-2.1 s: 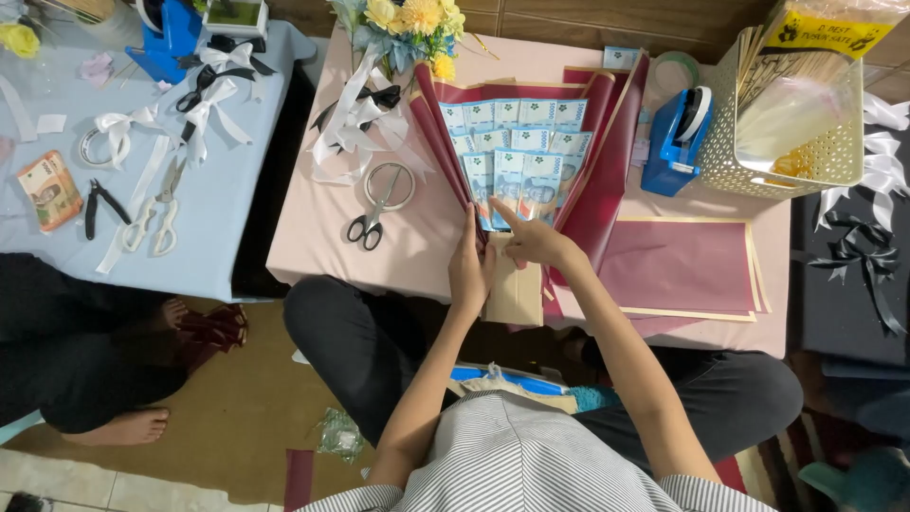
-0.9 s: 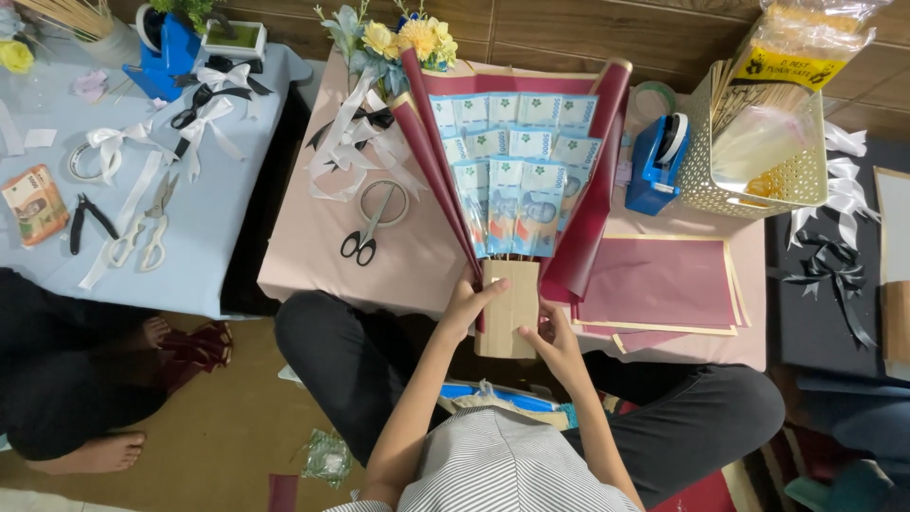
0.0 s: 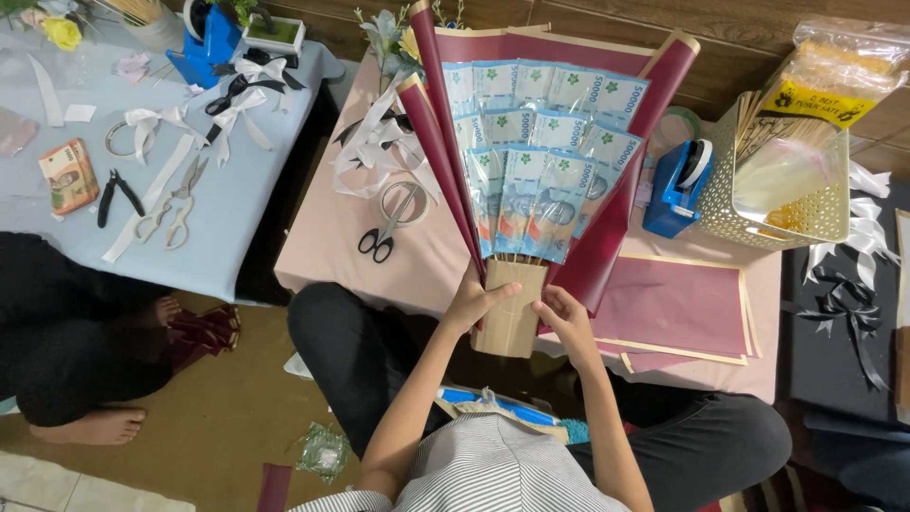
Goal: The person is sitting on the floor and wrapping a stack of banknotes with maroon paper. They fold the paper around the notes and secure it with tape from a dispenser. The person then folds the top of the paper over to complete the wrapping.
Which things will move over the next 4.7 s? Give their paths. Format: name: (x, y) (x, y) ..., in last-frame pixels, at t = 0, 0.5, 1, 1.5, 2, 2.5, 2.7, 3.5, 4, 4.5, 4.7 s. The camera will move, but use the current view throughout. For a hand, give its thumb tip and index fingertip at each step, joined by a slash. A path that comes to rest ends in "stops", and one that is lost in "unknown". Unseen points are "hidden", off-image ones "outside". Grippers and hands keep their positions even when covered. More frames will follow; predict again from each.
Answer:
banknote bouquet in maroon wrap: (523, 178) (510, 153) (507, 145) (498, 148) (500, 147) (532, 131) (547, 141) (525, 127) (537, 136) (552, 153) (561, 168)
left hand: (528, 282)/(506, 252) (523, 248)/(497, 223) (522, 234)/(494, 214) (520, 243)/(492, 230) (566, 249)/(482, 211) (559, 261)/(498, 202) (556, 275)/(530, 211) (519, 270)/(558, 243) (527, 275)/(563, 255) (545, 284)/(536, 238) (555, 289)/(519, 233)
right hand: (531, 302)/(535, 286) (524, 293)/(533, 285) (521, 286)/(538, 254) (534, 285)/(552, 258) (521, 285)/(543, 268) (597, 284)/(616, 264) (706, 228)/(703, 217) (696, 196)/(693, 204) (674, 215)/(673, 218) (656, 250)/(658, 244) (626, 263)/(624, 259)

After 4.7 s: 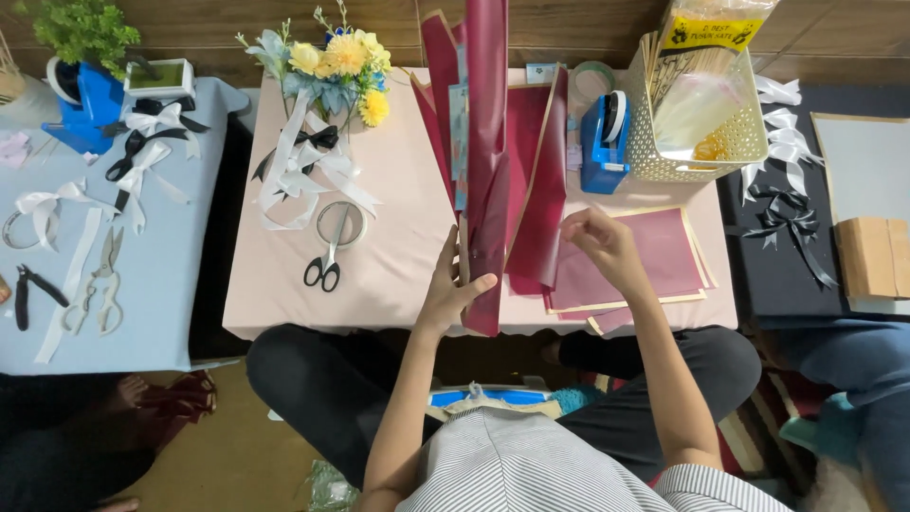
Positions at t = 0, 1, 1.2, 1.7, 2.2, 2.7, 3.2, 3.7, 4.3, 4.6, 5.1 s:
banknote bouquet in maroon wrap: (476, 156) (472, 151) (472, 152) (467, 152) (470, 158) (459, 151) (470, 154) (473, 152) (440, 138) (442, 129) (476, 128)
left hand: (499, 280)/(455, 230) (505, 275)/(441, 222) (505, 277)/(439, 223) (500, 277)/(439, 225) (493, 281)/(444, 231) (501, 283)/(437, 222) (496, 289)/(438, 227) (492, 286)/(432, 224) (485, 267)/(409, 212) (467, 252)/(410, 222) (479, 274)/(457, 242)
right hand: (564, 235)/(560, 231) (512, 268)/(512, 198) (506, 267)/(510, 197) (519, 255)/(528, 184) (505, 245)/(522, 170) (502, 245)/(514, 170) (498, 250)/(523, 167) (493, 242)/(532, 160) (522, 236)/(514, 211) (464, 288)/(501, 227) (489, 277)/(510, 230)

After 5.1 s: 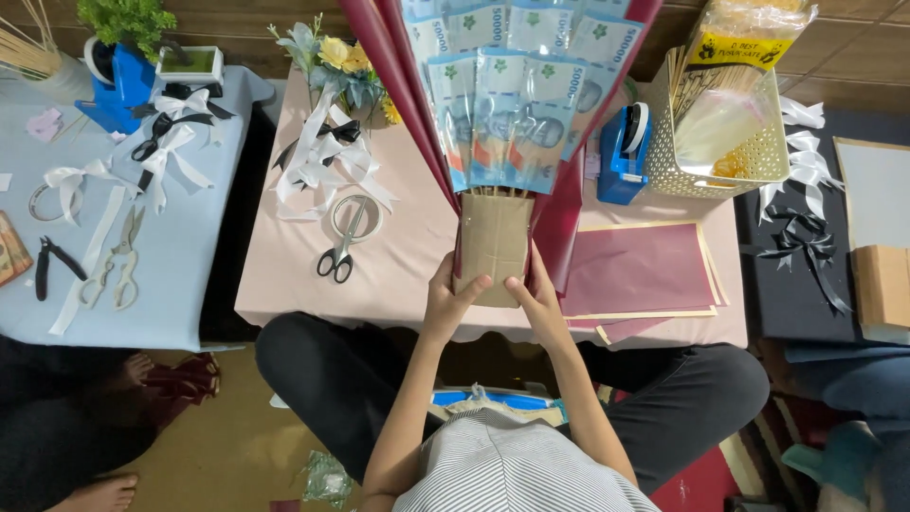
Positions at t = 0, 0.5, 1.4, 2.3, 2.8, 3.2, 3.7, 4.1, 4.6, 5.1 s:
banknote bouquet in maroon wrap: (500, 128) (482, 141) (453, 140) (454, 140) (452, 134) (443, 133) (445, 133) (447, 132) (461, 135) (463, 131)
left hand: (493, 273)/(473, 240) (478, 263)/(459, 248) (503, 274)/(455, 230) (494, 284)/(456, 232) (487, 284)/(452, 232) (482, 283)/(447, 229) (482, 285)/(449, 231) (484, 285)/(451, 232) (501, 290)/(449, 233) (501, 295)/(441, 231)
right hand: (502, 277)/(526, 232) (495, 286)/(510, 259) (489, 296)/(502, 276) (659, 177)/(654, 168) (634, 164)/(634, 169) (631, 182)/(634, 187) (625, 190)/(626, 191) (633, 198)/(635, 197) (524, 272)/(513, 243) (511, 267)/(509, 224)

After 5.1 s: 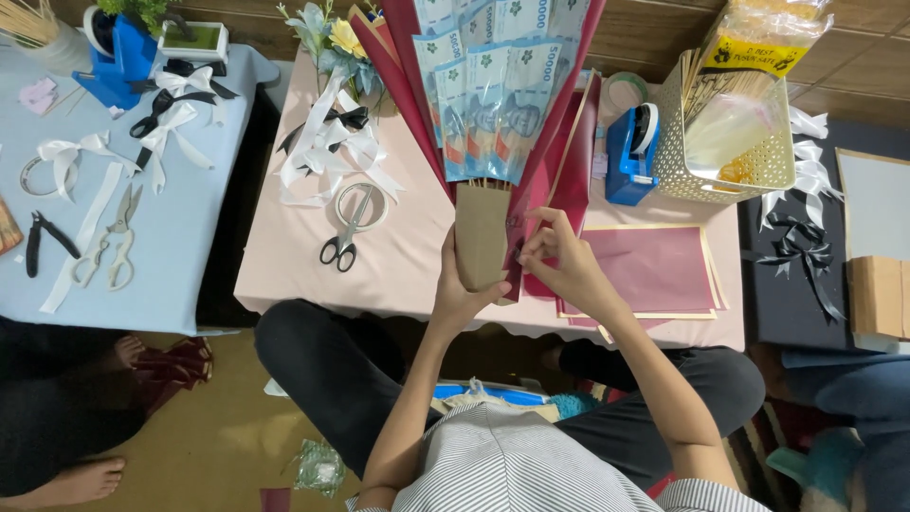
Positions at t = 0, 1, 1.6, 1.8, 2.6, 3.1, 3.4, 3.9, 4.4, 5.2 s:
banknote bouquet in maroon wrap: (486, 121) (479, 117) (531, 131) (531, 139) (457, 148) (446, 150) (467, 167) stops
folded maroon wrapping sheet: (567, 178) (567, 178) (567, 178) (567, 178) (567, 178) (537, 193) (533, 210) (523, 209) (526, 209) (524, 201)
left hand: (518, 289)/(457, 222) (519, 286)/(457, 217) (510, 294)/(453, 232) (486, 287)/(454, 240) (455, 273)/(435, 248) (459, 276)/(438, 252) (488, 273)/(455, 255) (491, 267)/(454, 251) (493, 274)/(456, 254) (492, 277)/(455, 258)
right hand: (527, 262)/(528, 218) (510, 254)/(541, 180) (500, 272)/(513, 227) (513, 277)/(517, 241) (578, 244)/(580, 231) (527, 252)/(536, 245) (514, 271)/(520, 258) (519, 250)/(520, 233) (518, 253)/(517, 235) (516, 256)/(520, 243)

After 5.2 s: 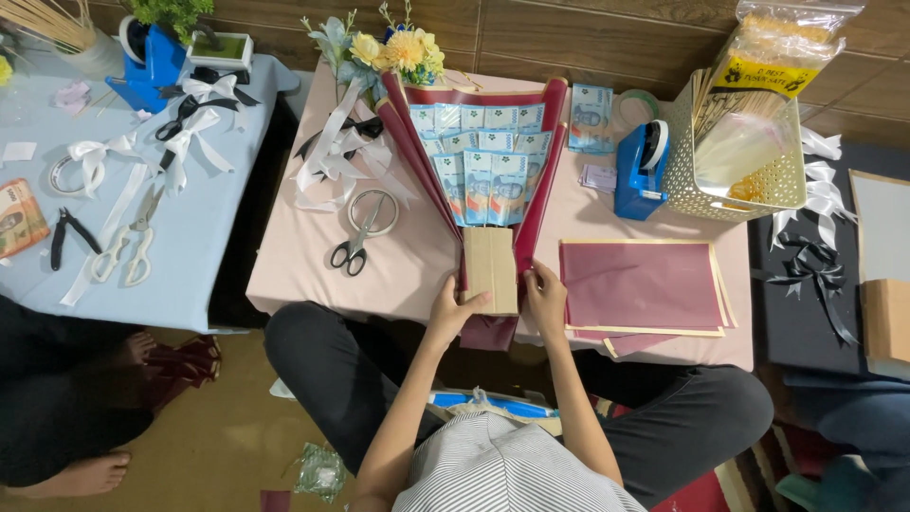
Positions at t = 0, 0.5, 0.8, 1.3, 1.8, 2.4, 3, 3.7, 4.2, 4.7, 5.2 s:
banknote bouquet in maroon wrap: (483, 178) (513, 186) (522, 192) (523, 176) (525, 175) (509, 178) (509, 182) stops
folded maroon wrapping sheet: (537, 216) (564, 226) (572, 231) (571, 211) (574, 212) (563, 209) stops
left hand: (502, 290)/(466, 269) (518, 303)/(484, 275) (518, 317)/(479, 284) (514, 288)/(477, 259) (516, 290)/(487, 252) (506, 295)/(476, 259) stops
right hand: (526, 270)/(530, 257) (551, 282)/(557, 264) (551, 285)/(558, 269) (550, 264)/(558, 246) (555, 271)/(566, 252) (541, 272)/(548, 253) (534, 272)/(543, 251) (526, 270)/(537, 250) (527, 271)/(538, 250) (526, 271)/(538, 251) (546, 271)/(556, 250)

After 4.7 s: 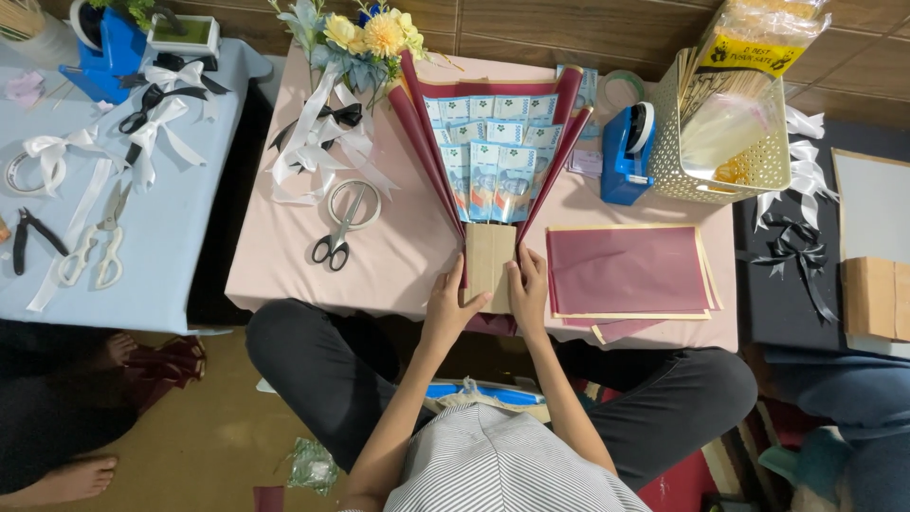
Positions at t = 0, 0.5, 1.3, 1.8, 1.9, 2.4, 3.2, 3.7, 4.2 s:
left hand: (488, 292)/(459, 254) (491, 291)/(460, 254) (494, 293)/(462, 256) (492, 294)/(461, 255) (492, 294)/(462, 256) (492, 294)/(461, 256) (493, 283)/(462, 257) (487, 259)/(465, 229) (491, 258)/(469, 240)
right hand: (513, 261)/(525, 240) (533, 260)/(543, 238) (531, 262)/(538, 241) (524, 261)/(532, 247) (524, 261)/(531, 248) (523, 267)/(527, 249) (513, 262)/(532, 244) (513, 281)/(531, 258) (509, 275)/(527, 253)

